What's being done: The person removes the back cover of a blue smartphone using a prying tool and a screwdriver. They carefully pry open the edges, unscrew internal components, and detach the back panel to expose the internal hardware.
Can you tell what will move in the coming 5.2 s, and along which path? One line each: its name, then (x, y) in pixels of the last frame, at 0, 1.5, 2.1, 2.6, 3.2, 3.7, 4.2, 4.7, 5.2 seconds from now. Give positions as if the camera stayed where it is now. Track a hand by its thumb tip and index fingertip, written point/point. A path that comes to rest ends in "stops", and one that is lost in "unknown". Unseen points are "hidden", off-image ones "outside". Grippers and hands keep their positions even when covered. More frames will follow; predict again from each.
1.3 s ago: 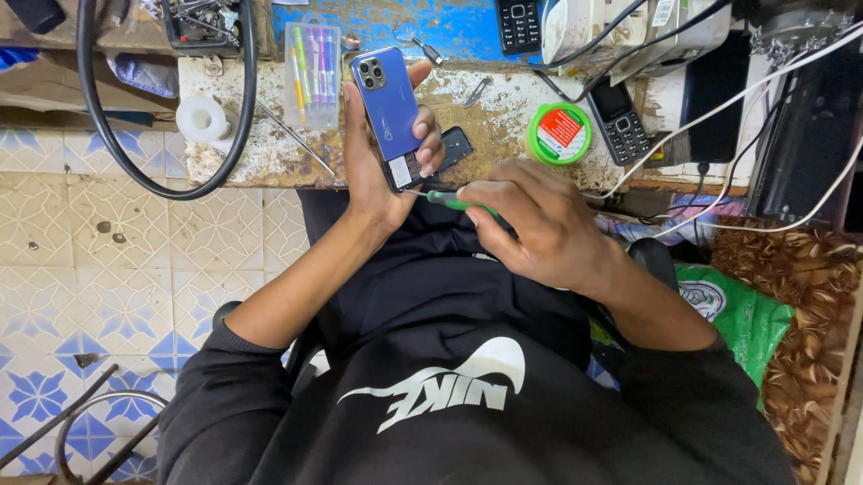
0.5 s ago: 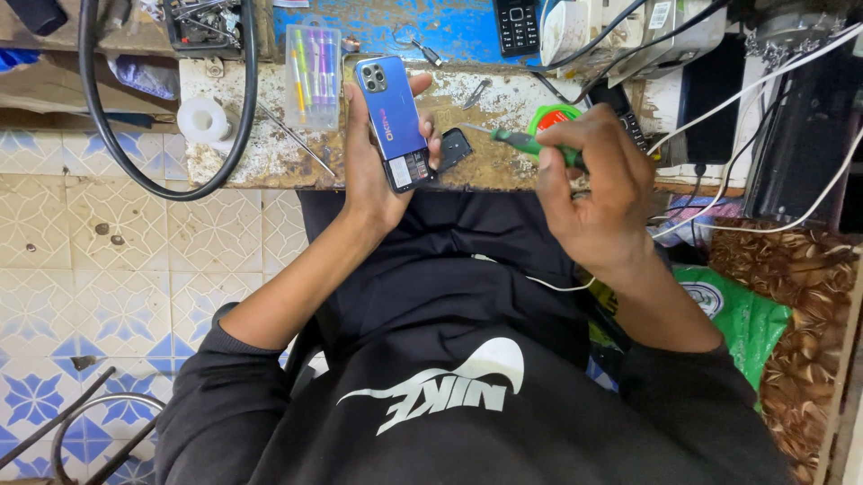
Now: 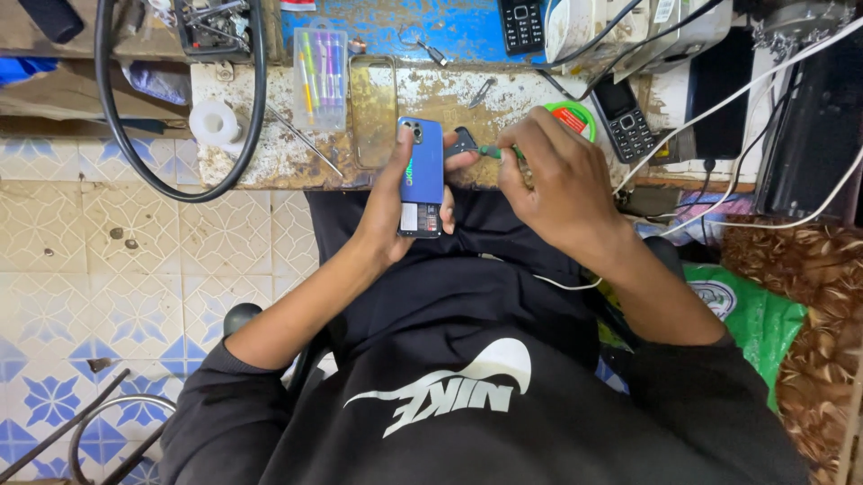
blue phone: (421, 178) (391, 161) (375, 156) (384, 160) stops
green-handled screwdriver: (496, 152) (472, 214) (457, 212) (466, 215) (469, 218) (473, 208) (477, 201) (474, 201) (511, 161)
left hand: (403, 133)/(458, 135) (348, 127)/(429, 106) (338, 128)/(410, 102) (343, 131)/(418, 107) (346, 131)/(420, 107) (344, 131)/(413, 104) (342, 129)/(411, 103) (340, 129)/(410, 102) (339, 138)/(409, 112)
right hand: (509, 149)/(502, 146) (500, 209)/(499, 212) (468, 233)/(459, 204) (476, 222)/(472, 209) (481, 222)/(476, 213) (468, 217)/(478, 203) (496, 205)/(495, 204) (489, 206)/(488, 204) (523, 169)/(526, 163)

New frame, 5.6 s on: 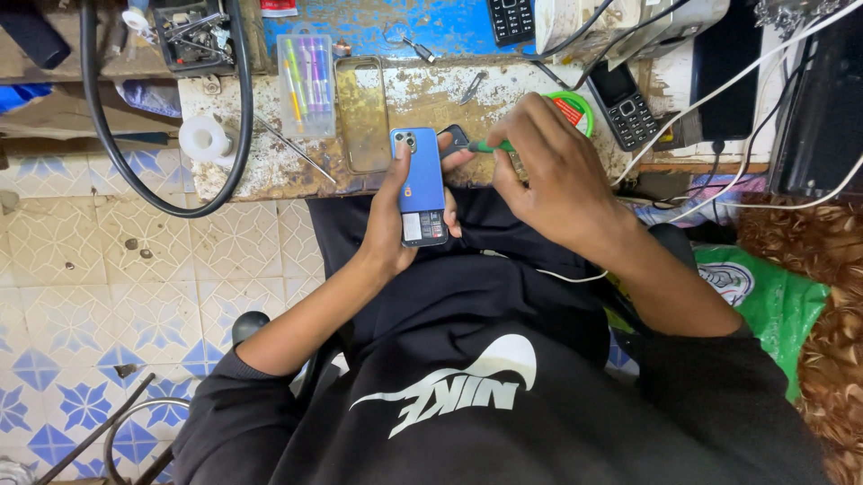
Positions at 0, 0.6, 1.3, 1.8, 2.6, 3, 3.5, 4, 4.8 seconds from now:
blue phone: (419, 186) (406, 181) (423, 189) (427, 182) (410, 191) stops
green-handled screwdriver: (491, 145) (515, 153) (510, 146) (498, 153) (477, 73) stops
left hand: (403, 148)/(452, 136) (397, 151)/(430, 123) (421, 158)/(448, 135) (427, 154)/(459, 135) (381, 164)/(422, 153) (391, 171)/(407, 167) (404, 166)/(390, 171) (402, 170)/(387, 173) (400, 169)/(394, 168)
right hand: (500, 152)/(500, 143) (518, 149)/(516, 143) (517, 139)/(509, 135) (520, 141)/(516, 134) (468, 157)/(462, 138) (447, 226)/(425, 212) (454, 212)/(429, 197) (459, 207)/(430, 182) (456, 200)/(433, 195)

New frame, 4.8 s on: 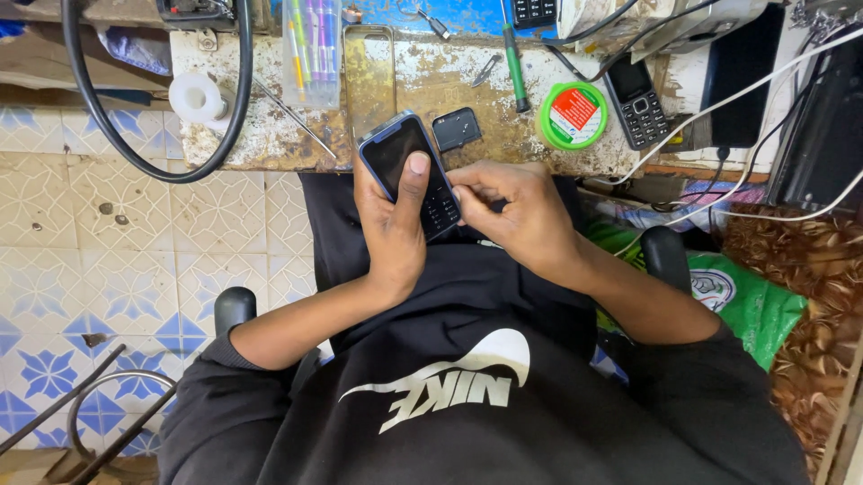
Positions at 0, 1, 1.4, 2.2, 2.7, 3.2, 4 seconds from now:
blue phone: (411, 178) (422, 182) (416, 177) (415, 191) (436, 208) (439, 213) (431, 204)
left hand: (409, 151)/(402, 149) (427, 158)/(420, 156) (418, 155)/(411, 123) (367, 135)/(454, 98) (392, 161)/(482, 126) (400, 161)/(487, 133) (384, 146)/(477, 124)
right hand: (464, 189)/(440, 182) (465, 178)/(458, 202) (439, 216)/(446, 202) (510, 89)/(488, 67) (502, 103)/(485, 91) (495, 100)/(485, 93) (487, 95)/(483, 103)

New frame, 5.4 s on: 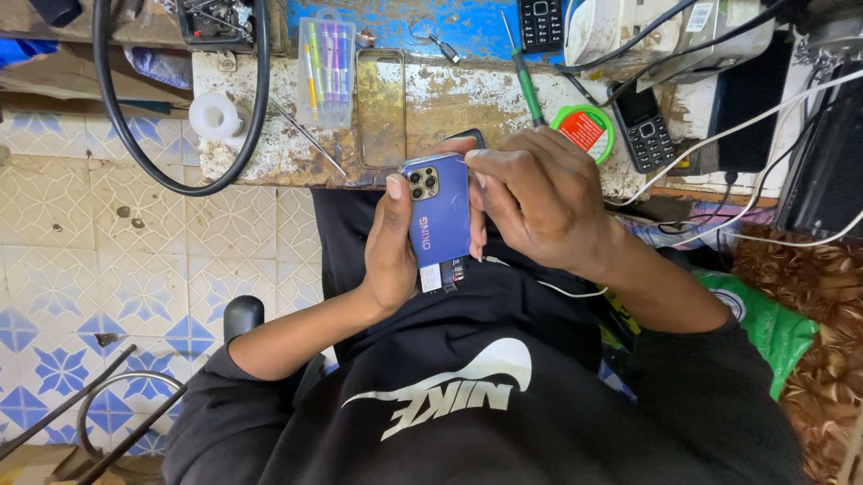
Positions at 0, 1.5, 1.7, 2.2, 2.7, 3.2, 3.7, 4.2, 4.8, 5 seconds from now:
blue phone: (437, 221) (447, 220) (435, 212) (387, 201) (380, 205) (382, 212) (383, 203) (383, 192) stops
small metal prying blade: (471, 168) (484, 159) (475, 166) (448, 204) (440, 206) (435, 203) (431, 199) (438, 192) (443, 201) (443, 201)
left hand: (396, 180)/(472, 144) (411, 177)/(497, 204) (393, 174)/(471, 156) (312, 196)/(370, 119) (305, 209)/(353, 126) (340, 235)/(355, 146) (321, 211)/(368, 134) (304, 174)/(366, 110) (301, 158)/(365, 104) (298, 160)/(363, 105)
right hand: (481, 167)/(477, 160) (495, 156)/(480, 155) (474, 175)/(458, 161) (456, 212)/(446, 194) (449, 213)/(441, 196) (434, 220)/(429, 203) (444, 200)/(435, 196) (447, 192)/(436, 189) (452, 206)/(441, 191) (452, 208)/(440, 194)

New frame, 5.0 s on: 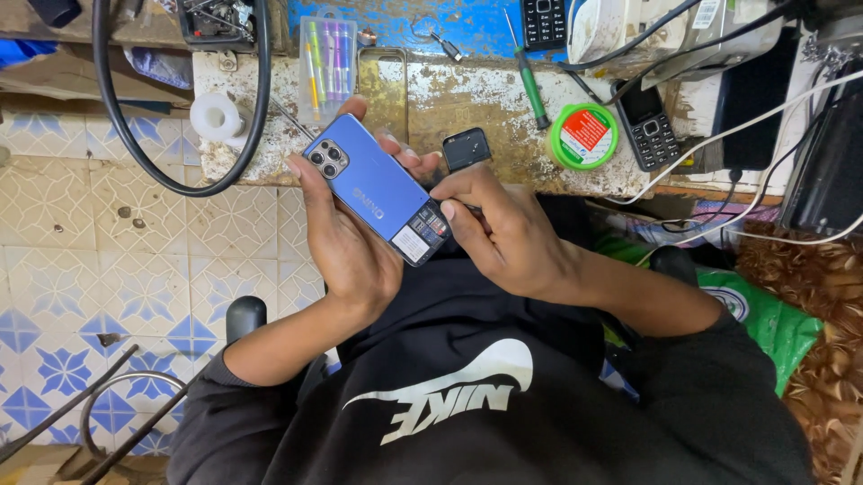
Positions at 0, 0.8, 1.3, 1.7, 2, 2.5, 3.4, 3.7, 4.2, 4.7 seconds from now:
blue phone: (378, 190) (372, 200) (374, 197) (375, 193) (377, 188) (388, 186) (402, 185) (403, 186) (402, 182) (412, 193)
small metal prying blade: (442, 202) (432, 200) (426, 198) (429, 196) (428, 191) (431, 188) (435, 188) (437, 182) (443, 199) hidden
left hand: (295, 161)/(361, 105) (309, 206)/(354, 122) (297, 185)/(362, 116) (290, 174)/(366, 107) (297, 167)/(377, 105) (313, 141)/(395, 109) (332, 130)/(419, 110) (339, 125)/(423, 110) (340, 125)/(419, 108) (364, 127)/(445, 122)
right hand: (451, 209)/(439, 194) (434, 215)/(428, 203) (434, 199)/(428, 197) (437, 198)/(433, 192) (431, 197)/(447, 201) (439, 195)/(465, 201) (439, 196)/(446, 212) (439, 191)/(447, 214) (434, 202)/(419, 180) (443, 212)/(422, 201)

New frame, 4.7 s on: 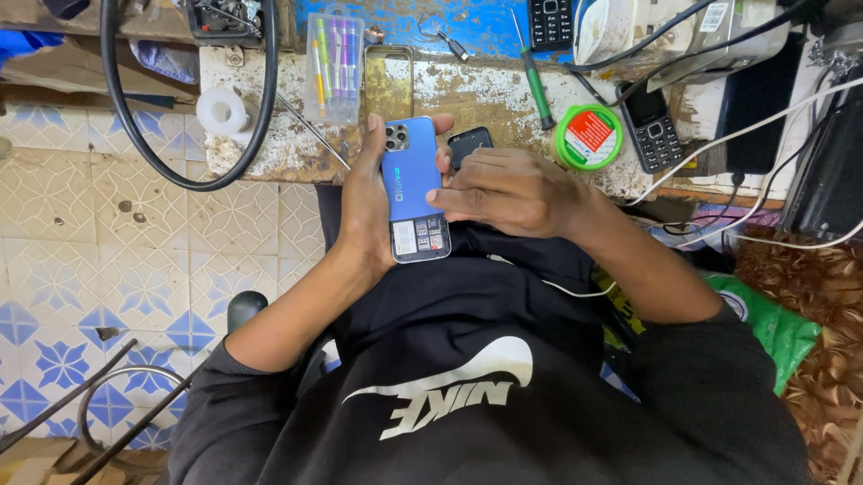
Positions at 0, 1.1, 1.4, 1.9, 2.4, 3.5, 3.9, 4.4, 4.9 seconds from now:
blue phone: (415, 189) (429, 196) (430, 198) (429, 212) (403, 193) (419, 187) (391, 170) (395, 169) (413, 178)
left hand: (369, 122)/(449, 119) (395, 127)/(458, 125) (392, 128)/(460, 124) (382, 144)/(460, 133) (354, 126)/(424, 103) (376, 123)/(438, 113) (331, 106)/(404, 93) (338, 98)/(407, 100) (359, 105)/(430, 111)
right hand: (447, 208)/(426, 196) (452, 209)/(438, 200) (454, 214)/(441, 202) (461, 237)/(445, 225) (435, 208)/(419, 198) (444, 196)/(420, 186) (450, 180)/(427, 176) (458, 122)/(455, 82) (434, 211)/(426, 169)

